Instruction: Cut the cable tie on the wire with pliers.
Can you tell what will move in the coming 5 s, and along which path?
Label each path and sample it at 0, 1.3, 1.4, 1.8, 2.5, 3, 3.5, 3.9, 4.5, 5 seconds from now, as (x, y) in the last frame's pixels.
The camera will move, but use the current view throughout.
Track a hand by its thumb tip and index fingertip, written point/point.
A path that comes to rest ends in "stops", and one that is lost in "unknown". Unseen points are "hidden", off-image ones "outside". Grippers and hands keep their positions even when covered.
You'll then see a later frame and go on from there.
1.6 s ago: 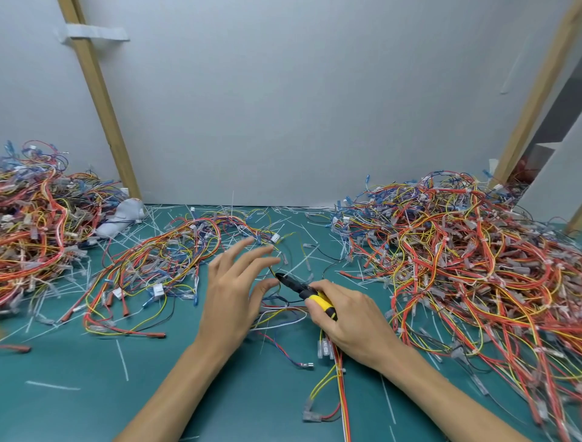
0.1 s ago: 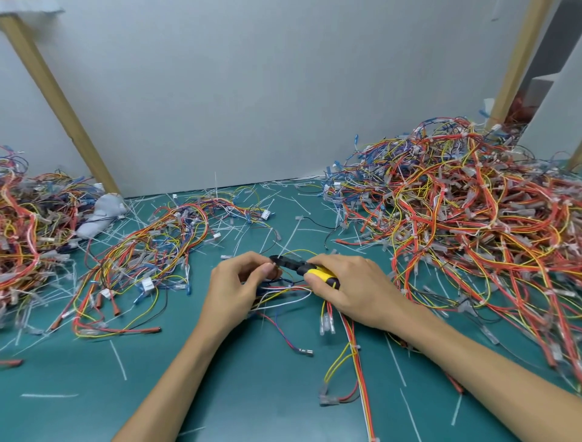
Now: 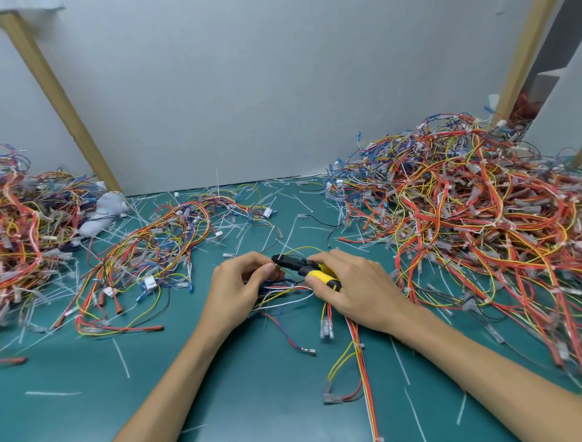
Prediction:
yellow and black cutting pliers: (316, 275) (316, 277) (317, 277) (316, 278) (317, 278) (317, 277) (316, 278) (316, 278) (316, 278) (326, 258)
left hand: (270, 266)/(279, 272) (265, 270)/(269, 275) (266, 269)/(270, 275) (265, 269)/(270, 274) (268, 270)/(271, 276) (272, 271)/(274, 272) (278, 275)/(279, 278) (278, 275)/(278, 279) (278, 274)/(279, 281) (265, 249)/(266, 246)
right hand: (307, 277)/(306, 261) (307, 283)/(306, 266) (308, 283)/(310, 263) (305, 283)/(309, 264) (301, 283)/(309, 272) (301, 283)/(309, 270) (303, 283)/(307, 261) (303, 283)/(306, 263) (303, 284)/(309, 272) (314, 258)/(316, 263)

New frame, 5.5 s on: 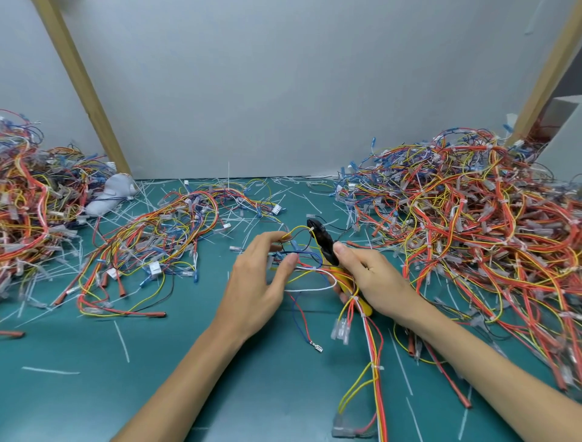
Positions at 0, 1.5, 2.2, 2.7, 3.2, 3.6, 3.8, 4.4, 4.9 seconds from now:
yellow and black cutting pliers: (337, 264) (320, 277) (322, 280) (322, 281) (323, 281) (326, 286) (325, 285) (329, 282) (334, 270)
red, yellow and white wire harness: (371, 342) (287, 342) (282, 346) (281, 346) stops
left hand: (295, 254)/(290, 238) (283, 245)/(290, 257) (285, 254)/(286, 258) (287, 254)/(285, 261) (288, 255)/(288, 260) (288, 256)/(287, 261) (288, 256)/(286, 261) (286, 256)/(285, 260) (281, 250)/(277, 261)
right hand: (335, 244)/(339, 282) (319, 276)/(325, 253) (320, 278)/(326, 257) (319, 281)/(324, 259) (319, 281)/(326, 263) (318, 284)/(329, 272) (319, 284)/(328, 266) (318, 283)/(327, 272) (326, 268)/(336, 260)

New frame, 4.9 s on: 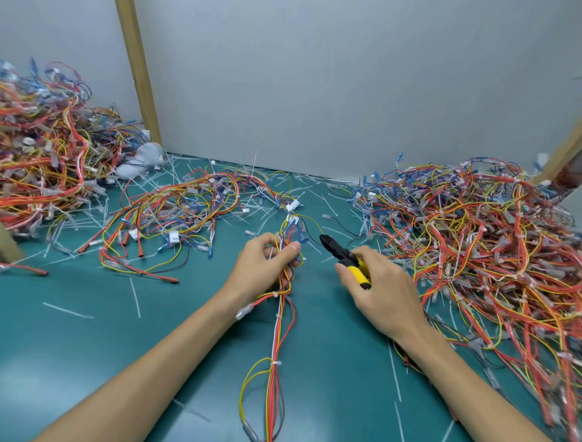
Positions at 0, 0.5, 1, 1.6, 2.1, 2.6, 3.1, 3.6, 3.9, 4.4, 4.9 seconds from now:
yellow and black cutting pliers: (353, 266) (362, 269) (377, 280) stops
red, yellow and white wire harness: (277, 333) (284, 331) (289, 342) (293, 342) (315, 341) (329, 337) (356, 359) (340, 331) stops
left hand: (297, 242)/(291, 252) (290, 247)/(292, 253) (302, 245)/(290, 252) (308, 245)/(301, 253) (322, 263)/(329, 255) (274, 226)/(285, 217) (287, 232)/(295, 196) (281, 227)/(286, 243) (283, 249)/(267, 260) (300, 286)/(298, 294) (309, 294)/(312, 297)
right hand: (337, 267)/(348, 262) (356, 260)/(356, 248) (322, 284)/(311, 251) (315, 272)/(311, 250) (329, 270)/(329, 253) (342, 269)/(340, 254) (346, 285)/(325, 257) (351, 265)/(349, 238) (351, 264)/(362, 238) (364, 258)/(375, 245) (364, 251)/(370, 244)

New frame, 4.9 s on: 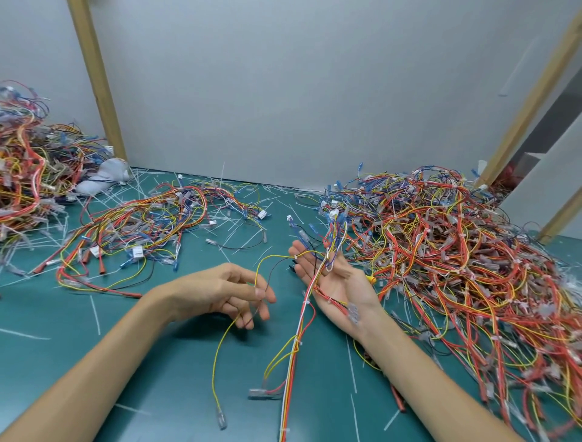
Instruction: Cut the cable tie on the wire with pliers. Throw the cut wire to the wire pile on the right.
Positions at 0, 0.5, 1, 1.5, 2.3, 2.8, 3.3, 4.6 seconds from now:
red, yellow and white wire harness: (298, 330) (283, 301) (268, 273) (284, 290) (250, 275) (264, 268) (292, 267) (300, 256)
left hand: (268, 299)/(273, 303) (286, 295)/(302, 287) (265, 254)/(289, 258) (283, 289)/(303, 289) (258, 253)/(267, 246) (254, 239)/(274, 249) (274, 277)/(292, 279) (233, 245)/(248, 237)
right hand: (320, 255)/(325, 249) (315, 215)/(303, 207) (291, 181)/(276, 174) (292, 207)/(284, 204) (302, 205)/(286, 199) (288, 202)/(293, 180) (334, 191)/(347, 170) (360, 230)/(347, 235)

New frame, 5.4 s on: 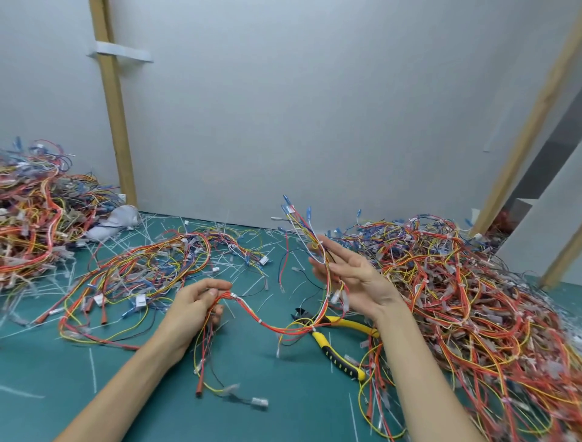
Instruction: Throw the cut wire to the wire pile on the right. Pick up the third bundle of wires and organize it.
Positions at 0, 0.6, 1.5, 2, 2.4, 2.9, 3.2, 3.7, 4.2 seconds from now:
red, yellow and white wire harness: (291, 332) (290, 332) (290, 329) (306, 313) (353, 223) (414, 298) (402, 293) (402, 293) hidden
left hand: (214, 292)/(231, 290) (216, 293)/(234, 292) (247, 293)/(253, 308) (250, 295)/(238, 317) (299, 248)/(303, 247) (429, 343)/(415, 302) (357, 339)/(359, 322) (228, 306)/(234, 299) (225, 301)/(229, 288)
right hand: (325, 270)/(314, 240) (319, 266)/(308, 246) (316, 249)/(314, 224) (331, 226)/(323, 210) (376, 171)/(384, 127) (384, 263)/(394, 243) (386, 259)/(393, 236) (251, 322)/(249, 300) (266, 254)/(264, 265)

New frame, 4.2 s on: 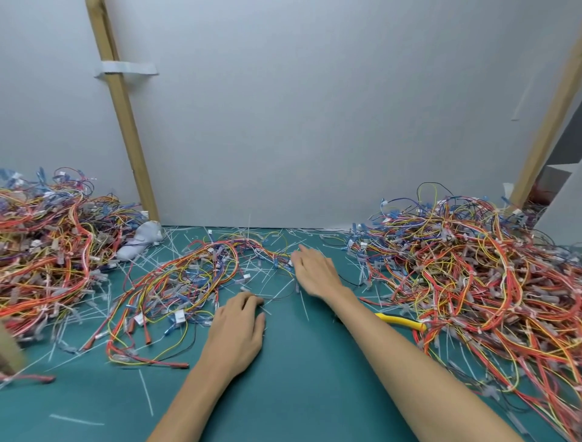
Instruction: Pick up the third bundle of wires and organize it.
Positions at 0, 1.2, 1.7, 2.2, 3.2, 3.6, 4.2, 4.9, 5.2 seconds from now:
red and yellow wire harness with purple leads: (209, 246) (209, 246) (209, 246) (209, 246) (209, 246) (209, 246) (225, 244) (225, 179) (244, 183)
small bunch of multicolored wires: (172, 292) (172, 292) (172, 292) (170, 293) (183, 298) (183, 297) (183, 296) (181, 293) (173, 277)
right hand: (295, 255)/(293, 266) (270, 259)/(264, 259) (166, 331)/(171, 315) (206, 267)/(199, 268) (301, 326)/(293, 326) (297, 260)/(293, 257) (289, 213)/(295, 229) (305, 150)/(301, 154) (332, 168)/(329, 169)

